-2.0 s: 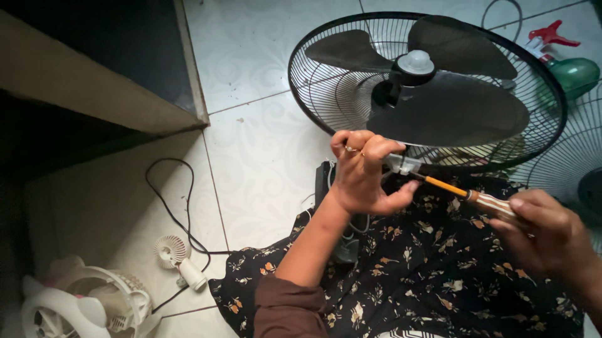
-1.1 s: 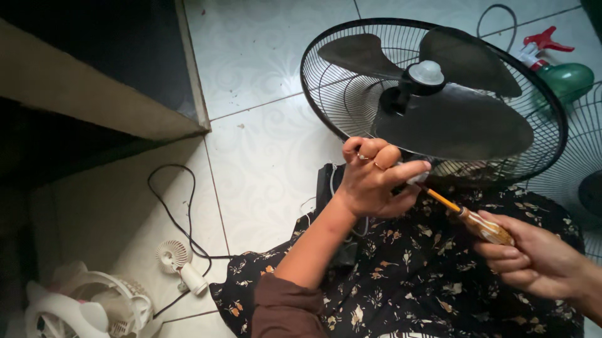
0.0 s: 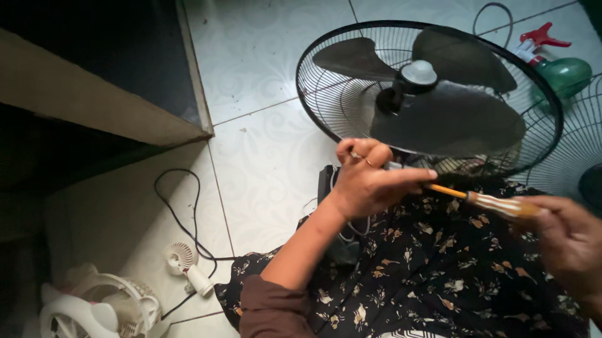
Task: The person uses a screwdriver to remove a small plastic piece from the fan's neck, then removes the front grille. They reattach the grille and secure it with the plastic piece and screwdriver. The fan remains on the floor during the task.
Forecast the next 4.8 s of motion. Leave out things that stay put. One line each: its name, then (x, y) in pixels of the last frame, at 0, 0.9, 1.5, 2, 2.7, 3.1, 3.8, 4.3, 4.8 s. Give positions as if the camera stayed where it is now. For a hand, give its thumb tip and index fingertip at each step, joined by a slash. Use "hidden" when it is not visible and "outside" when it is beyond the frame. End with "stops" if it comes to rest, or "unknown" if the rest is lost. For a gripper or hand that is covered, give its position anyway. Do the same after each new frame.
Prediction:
orange-shaft screwdriver: (478, 199) (469, 198) (472, 198) (468, 196) (465, 192) (469, 202) (465, 189) stops
left hand: (416, 186)/(429, 176) (414, 184)/(414, 185) (415, 184)/(411, 178) (415, 180)/(412, 174) (415, 179)/(414, 171) (416, 181)/(415, 173) (411, 177)/(409, 174) (415, 179)/(411, 171) (412, 178)/(407, 174)
right hand: (534, 212)/(523, 201) (520, 211)/(501, 212) (536, 200)/(511, 226) (504, 223)/(510, 201) (492, 220)/(494, 197) (506, 195)/(487, 229) (521, 185)/(500, 205) (508, 217)/(511, 197) (515, 210)/(516, 194)

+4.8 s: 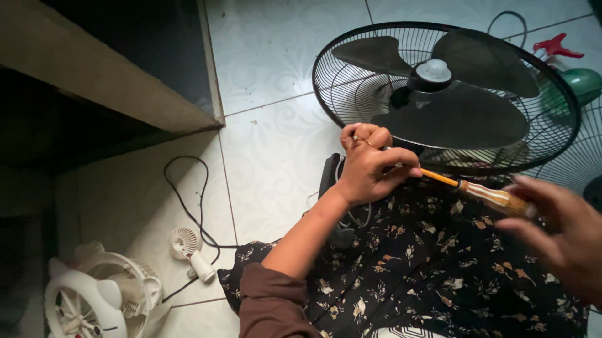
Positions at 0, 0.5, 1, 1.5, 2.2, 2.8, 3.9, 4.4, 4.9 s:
orange-shaft screwdriver: (472, 189) (467, 188) (473, 188) (468, 187) (477, 185) (506, 203) (423, 285) stops
black grille rim band with white clasp: (451, 27) (451, 26) (449, 28) (449, 29) (453, 29) (451, 23) (454, 13) (462, 19) (466, 27)
left hand: (420, 174)/(414, 170) (418, 173)/(413, 166) (418, 171)/(415, 165) (417, 171)/(412, 167) (418, 173)/(414, 136) (415, 172)/(401, 139) (416, 171)/(411, 137) (413, 180)/(395, 123) (406, 182)/(396, 151)
right hand: (519, 215)/(521, 199) (513, 186)/(495, 220) (512, 223)/(513, 194) (507, 208)/(506, 193) (525, 177)/(494, 189) (571, 199)/(542, 207) (427, 182)/(427, 165) (437, 186)/(400, 166) (439, 187)/(411, 170)

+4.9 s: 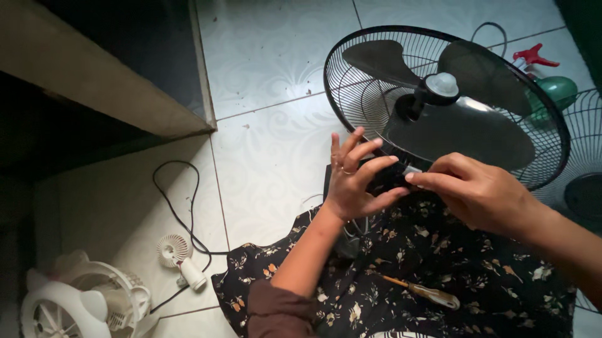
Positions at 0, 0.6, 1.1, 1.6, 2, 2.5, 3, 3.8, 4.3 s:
black three-blade electric fan: (441, 108) (438, 106) (435, 106) (436, 104) (436, 105) (438, 110) (428, 114) (402, 103) (401, 100)
black grille rim band with white clasp: (459, 38) (458, 35) (453, 35) (456, 32) (457, 32) (459, 48) (418, 62) (413, 11) (385, 11)
left hand: (405, 189)/(395, 158) (404, 175)/(404, 164) (408, 179)/(405, 165) (408, 180)/(404, 166) (407, 181)/(406, 165) (391, 182)/(395, 151) (366, 171)/(377, 149) (346, 198)/(321, 175) (327, 228)/(304, 189)
right hand: (437, 193)/(410, 177) (430, 187)/(428, 169) (432, 185)/(434, 172) (433, 188)/(433, 175) (429, 185)/(432, 174) (422, 187)/(422, 168) (416, 189)/(418, 177) (449, 173)/(448, 163) (427, 197)/(426, 183)

